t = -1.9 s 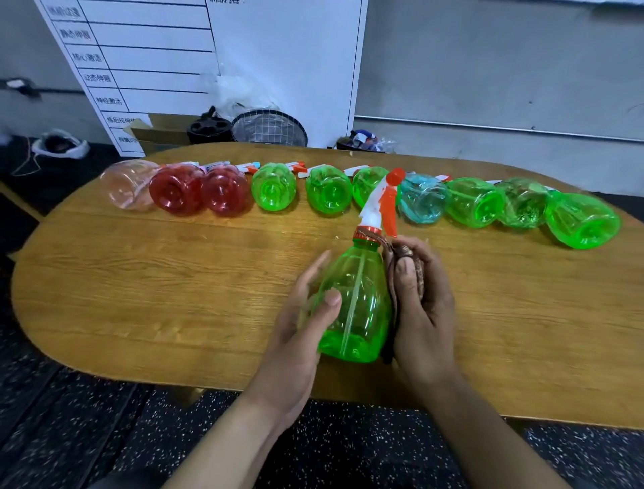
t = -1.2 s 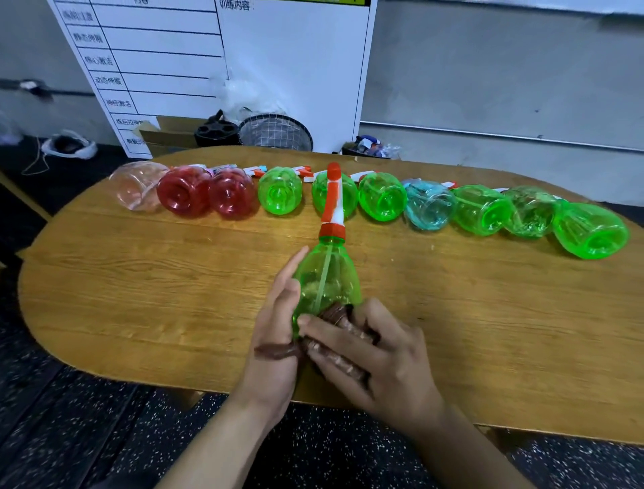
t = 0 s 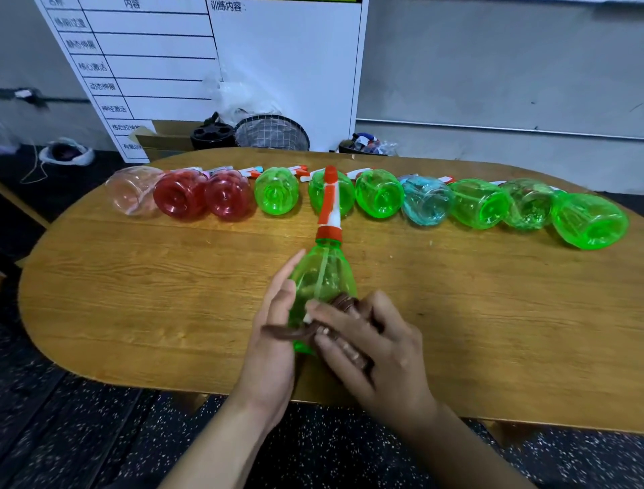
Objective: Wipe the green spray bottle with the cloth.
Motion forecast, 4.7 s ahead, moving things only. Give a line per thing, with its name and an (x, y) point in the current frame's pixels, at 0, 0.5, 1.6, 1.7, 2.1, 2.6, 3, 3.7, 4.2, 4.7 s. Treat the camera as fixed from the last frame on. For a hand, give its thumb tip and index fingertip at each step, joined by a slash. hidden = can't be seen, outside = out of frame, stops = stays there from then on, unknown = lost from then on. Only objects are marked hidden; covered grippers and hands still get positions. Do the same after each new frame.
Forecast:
green spray bottle: (324, 276) (353, 293) (355, 287) (361, 292) (365, 295) (371, 294) (378, 296) (386, 302) (375, 295) (378, 299)
brown patterned cloth: (338, 331) (406, 284) (404, 296) (407, 290) (404, 290) (412, 264) (420, 253) (416, 241) (415, 259) (441, 238)
left hand: (295, 276)/(312, 254) (362, 312)/(339, 260) (351, 302)/(333, 257) (354, 303)/(341, 261) (392, 352)/(356, 275) (392, 357)/(358, 276) (398, 360)/(367, 278) (403, 370)/(376, 283) (398, 364)/(367, 278) (397, 362)/(369, 279)
right hand: (325, 329)/(320, 295) (411, 268)/(400, 243) (393, 282)/(389, 265) (397, 279)/(390, 258) (388, 287)/(387, 262) (396, 253)/(394, 231) (401, 245)/(400, 223) (397, 234)/(402, 207) (392, 254)/(391, 232) (420, 229)/(422, 212)

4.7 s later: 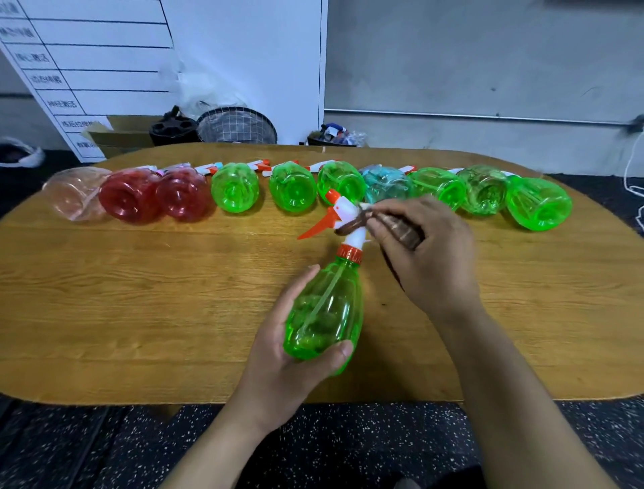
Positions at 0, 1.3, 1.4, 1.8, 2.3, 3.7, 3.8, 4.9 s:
green spray bottle: (333, 294) (332, 295) (331, 292) (339, 298) (309, 272) (320, 280) (319, 281) (328, 300)
brown patterned cloth: (394, 229) (408, 248) (412, 242) (371, 226) (392, 283) (372, 291) (373, 288) (357, 262)
left hand: (352, 356)/(325, 274) (351, 354)/(324, 273) (351, 354)/(323, 273) (361, 363)/(333, 275) (322, 313)/(294, 248) (331, 310)/(299, 253) (325, 306)/(297, 248) (344, 344)/(327, 282)
right hand: (373, 221)/(375, 203) (384, 249)/(395, 260) (388, 233)/(389, 239) (353, 218)/(357, 189) (387, 265)/(377, 253) (356, 282)/(356, 261) (351, 284)/(360, 260) (336, 255)/(333, 234)

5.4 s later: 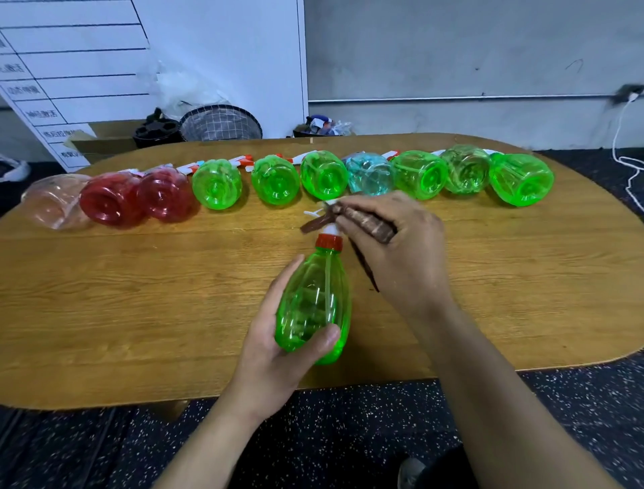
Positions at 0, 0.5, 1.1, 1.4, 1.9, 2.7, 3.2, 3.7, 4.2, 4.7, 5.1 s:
green spray bottle: (318, 285) (317, 284) (315, 284) (316, 286) (311, 282) (320, 289) (318, 286) (320, 287) (277, 251) (282, 263) (259, 262)
brown patterned cloth: (364, 224) (373, 225) (353, 236) (346, 248) (377, 250) (405, 223) (412, 216) (409, 218) (343, 268) (337, 259) (331, 267)
left hand: (335, 333)/(306, 265) (338, 330)/(304, 260) (336, 329)/(308, 263) (337, 332)/(310, 265) (332, 325)/(301, 260) (340, 339)/(308, 266) (338, 336)/(305, 263) (338, 337)/(308, 262) (314, 311)/(262, 233) (314, 308)/(269, 228) (298, 297)/(238, 222)
right hand: (343, 217)/(344, 196) (353, 217)/(355, 196) (330, 234)/(329, 212) (323, 247)/(320, 226) (355, 250)/(354, 235) (381, 213)/(385, 199) (394, 203)/(399, 190) (388, 207)/(393, 195) (320, 269)/(314, 253) (329, 237)/(315, 232) (315, 261)/(316, 239)

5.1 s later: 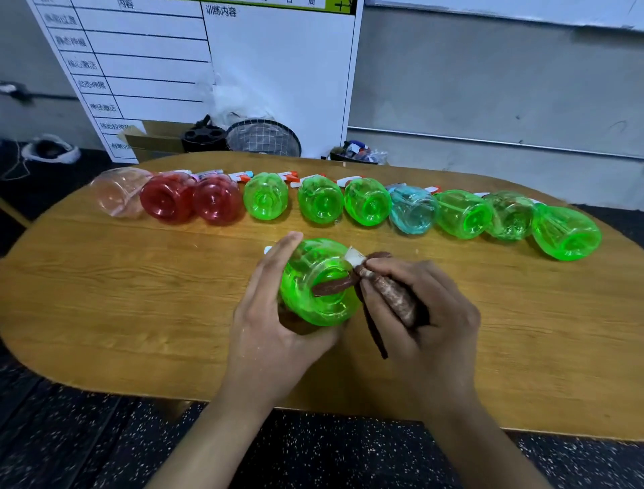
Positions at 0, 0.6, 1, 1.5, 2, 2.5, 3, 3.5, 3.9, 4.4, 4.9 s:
green spray bottle: (317, 280) (303, 270) (317, 274) (311, 275) (304, 255) (204, 271) (85, 259) (59, 208) (49, 197) stops
brown patterned cloth: (387, 296) (355, 319) (332, 321) (337, 312) (363, 291) (257, 286) (179, 292) (190, 273) (192, 269) (239, 251) (234, 258)
transparent pinkish spray bottle: (121, 192) (121, 192) (121, 192) (121, 192) (121, 192) (121, 192) (121, 192) (121, 192) (121, 192) (136, 176) (127, 160)
left hand: (346, 320)/(299, 238) (329, 303)/(278, 230) (316, 303)/(304, 262) (323, 319)/(294, 239) (343, 327)/(313, 252) (243, 315)/(174, 247) (131, 298)/(62, 249) (98, 245)/(41, 199) (116, 233)/(73, 185) (148, 209)/(131, 151) (132, 186)/(121, 140)
right hand: (371, 287)/(375, 266) (340, 316)/(343, 292) (322, 316)/(322, 292) (331, 308)/(330, 286) (354, 275)/(349, 264) (246, 274)/(239, 264) (169, 279)/(166, 259) (179, 266)/(182, 244) (178, 267)/(183, 240) (223, 250)/(230, 221) (218, 257)/(223, 230)

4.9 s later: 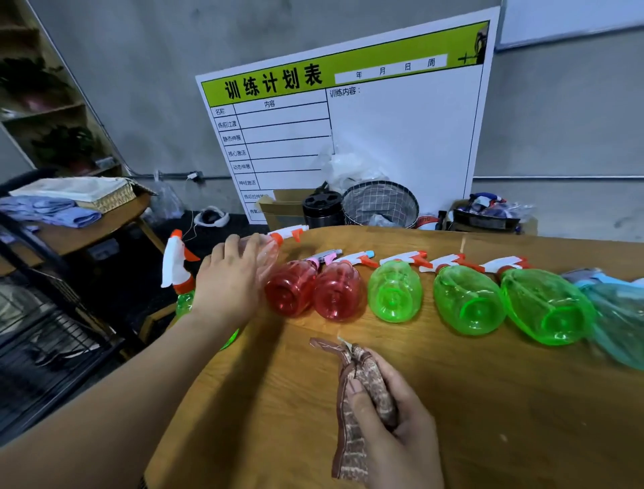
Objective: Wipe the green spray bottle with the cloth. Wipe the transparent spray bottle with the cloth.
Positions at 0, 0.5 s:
brown patterned cloth: (362, 398) (491, 427)
transparent pinkish spray bottle: (258, 254) (376, 281)
left hand: (259, 280)/(254, 235) (391, 333)/(344, 261)
right hand: (341, 390)/(350, 358) (476, 417)/(485, 378)

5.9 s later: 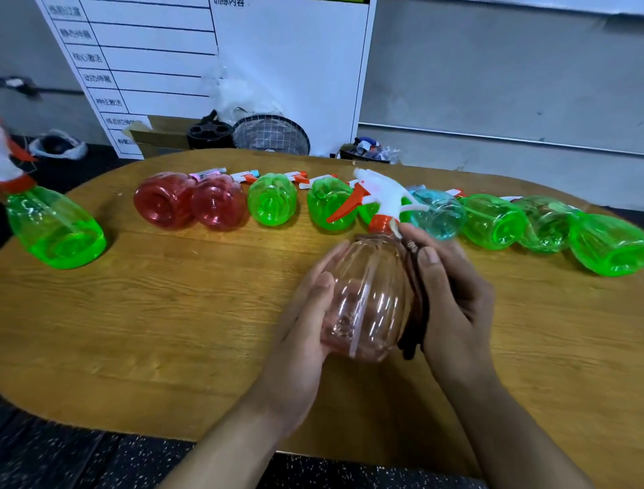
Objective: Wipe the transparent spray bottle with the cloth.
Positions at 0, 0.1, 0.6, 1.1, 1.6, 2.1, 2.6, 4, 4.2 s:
brown patterned cloth: (414, 292) (412, 289) (383, 290) (375, 292) (366, 294) (343, 314) (410, 286) (388, 284) (388, 279)
transparent pinkish spray bottle: (370, 280) (365, 277) (353, 284) (349, 279) (345, 276) (337, 272) (372, 290) (361, 291) (355, 294)
left hand: (333, 276)/(352, 246) (356, 282)/(355, 241) (335, 282)/(344, 253) unknown
right hand: (423, 251)/(407, 228) (422, 251)/(404, 227) (380, 269)/(368, 241) unknown

